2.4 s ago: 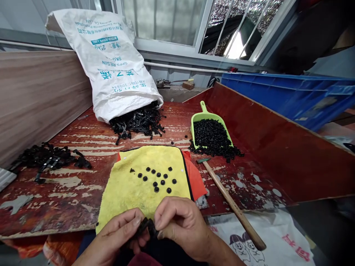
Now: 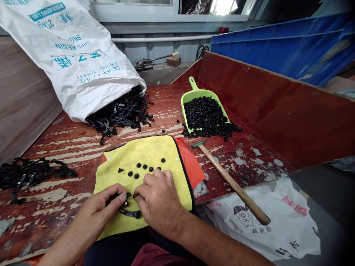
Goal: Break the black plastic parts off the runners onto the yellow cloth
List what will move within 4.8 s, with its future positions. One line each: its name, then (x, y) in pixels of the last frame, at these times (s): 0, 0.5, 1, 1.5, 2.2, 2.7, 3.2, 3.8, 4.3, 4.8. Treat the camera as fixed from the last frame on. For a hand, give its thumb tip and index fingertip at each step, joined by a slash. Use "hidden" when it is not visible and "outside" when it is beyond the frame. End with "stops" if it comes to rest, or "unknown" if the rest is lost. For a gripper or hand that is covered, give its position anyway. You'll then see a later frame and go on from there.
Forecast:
small wooden-handled hammer: (230, 180) (230, 180) (230, 180) (230, 180) (227, 176) (224, 188) (187, 205) (185, 206) (201, 194) (201, 199)
branched black plastic runner: (124, 205) (129, 206) (129, 205) (129, 206) (126, 208) (127, 207) (126, 207) (125, 207) (126, 210) (132, 197)
left hand: (130, 195)/(127, 203) (134, 195)/(130, 204) (134, 195)/(131, 202) (134, 193)/(133, 200) (132, 195)/(130, 191) (131, 195)/(130, 192) unknown
right hand: (138, 197)/(141, 199) (140, 197)/(141, 199) (139, 197)/(142, 198) (138, 200)/(140, 200) (203, 168)/(211, 163) (213, 187)/(200, 171) (172, 204)/(155, 184) (169, 205)/(153, 184) (189, 191)/(177, 169) (193, 196)/(179, 174)

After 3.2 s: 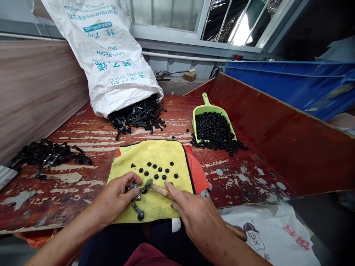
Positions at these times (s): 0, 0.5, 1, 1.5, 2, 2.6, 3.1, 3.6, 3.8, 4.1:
small wooden-handled hammer: (191, 208) (189, 208) (207, 200) (209, 204) (210, 205) (217, 207) (221, 209) (224, 210) (220, 208) (219, 207)
branched black plastic runner: (136, 198) (135, 198) (138, 199) (142, 190) (154, 187) (168, 181) (168, 179) (168, 180) stops
right hand: (179, 202)/(167, 181) (176, 203)/(165, 181) (196, 193)/(187, 171) (199, 199)/(188, 176) (200, 201)/(189, 177) (208, 204)/(194, 182) (207, 203)/(195, 182) (209, 201)/(198, 181) (206, 200)/(195, 180) (206, 198)/(196, 178)

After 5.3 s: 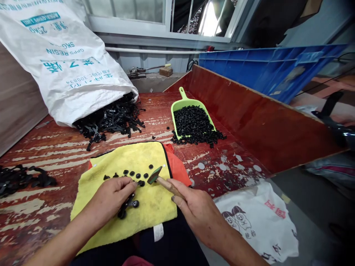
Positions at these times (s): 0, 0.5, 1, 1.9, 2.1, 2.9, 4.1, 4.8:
small wooden-handled hammer: (187, 202) (185, 200) (185, 200) (184, 202) (186, 199) (205, 186) (202, 182) (183, 199)
branched black plastic runner: (128, 201) (130, 200) (131, 199) (132, 197) (133, 196) hidden (131, 198) (131, 197)
left hand: (138, 184)/(127, 196) (139, 181)/(133, 196) (140, 180)/(134, 195) (139, 183)/(138, 193) (139, 183)/(138, 193) unknown
right hand: (179, 197)/(165, 178) (176, 196)/(163, 177) (176, 196)/(164, 178) (172, 194)/(162, 174) (173, 191)/(164, 170) (177, 173)/(174, 167) (197, 186)/(190, 175) (182, 200)/(170, 180)

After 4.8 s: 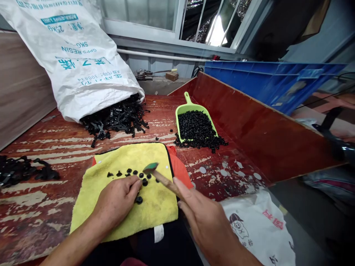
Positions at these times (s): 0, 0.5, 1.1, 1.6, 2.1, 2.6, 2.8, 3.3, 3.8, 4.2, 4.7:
small wooden-handled hammer: (186, 201) (187, 201) (206, 183) (213, 184) stops
branched black plastic runner: (134, 196) (134, 197) (134, 196) (120, 202) (116, 207) (113, 213) (119, 213) (108, 215) (110, 222) (109, 228) (114, 229)
small round-headed black plastic pin: (158, 180) (158, 180) (158, 180) (158, 180) (150, 184) (142, 188) (142, 188) (140, 191) (139, 197) (139, 202) (138, 203)
left hand: (140, 181)/(137, 194) (140, 183)/(140, 192) (141, 181)/(139, 194) (132, 190)/(131, 202) unknown
right hand: (185, 202)/(173, 181) (185, 200)/(174, 180) (202, 181)/(195, 166) (180, 180)/(175, 178) (144, 184)/(145, 187) (146, 186)/(141, 187) (147, 186)/(142, 189) (139, 192)/(133, 191) (137, 196)/(137, 195) (137, 200)/(138, 200) (134, 202)/(138, 200)

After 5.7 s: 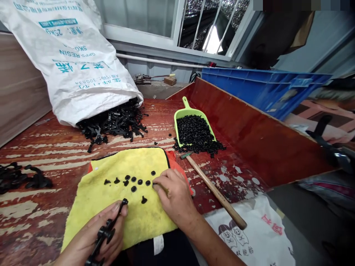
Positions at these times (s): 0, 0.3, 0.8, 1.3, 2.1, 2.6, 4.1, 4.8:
branched black plastic runner: (106, 235) (104, 233) (111, 239) (107, 236) (110, 246) (111, 245) (114, 221) (117, 231)
small round-headed black plastic pin: (144, 199) (133, 206) (135, 211) (137, 204) (135, 212) (136, 212) (144, 200) (140, 209)
right hand: (156, 187)/(152, 187) (134, 210)/(134, 205) (133, 212)/(140, 205) (136, 201)/(137, 199) (133, 209)/(134, 208) (133, 211)/(135, 209) (136, 232)/(134, 235) (149, 204)/(147, 209)

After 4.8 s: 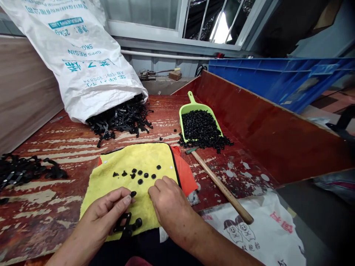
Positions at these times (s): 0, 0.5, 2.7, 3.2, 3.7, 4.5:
branched black plastic runner: (125, 219) (137, 226) hidden hidden hidden (120, 219)
small round-headed black plastic pin: (146, 200) (144, 207) (161, 182) (161, 182) (153, 186) (138, 193)
left hand: (136, 197)/(134, 200) (147, 213)/(145, 207) unknown
right hand: (155, 196)/(153, 200) (147, 207)/(144, 208) (219, 238)/(213, 225) (179, 188)/(174, 188) (152, 190)/(151, 193) (139, 196)/(140, 196)

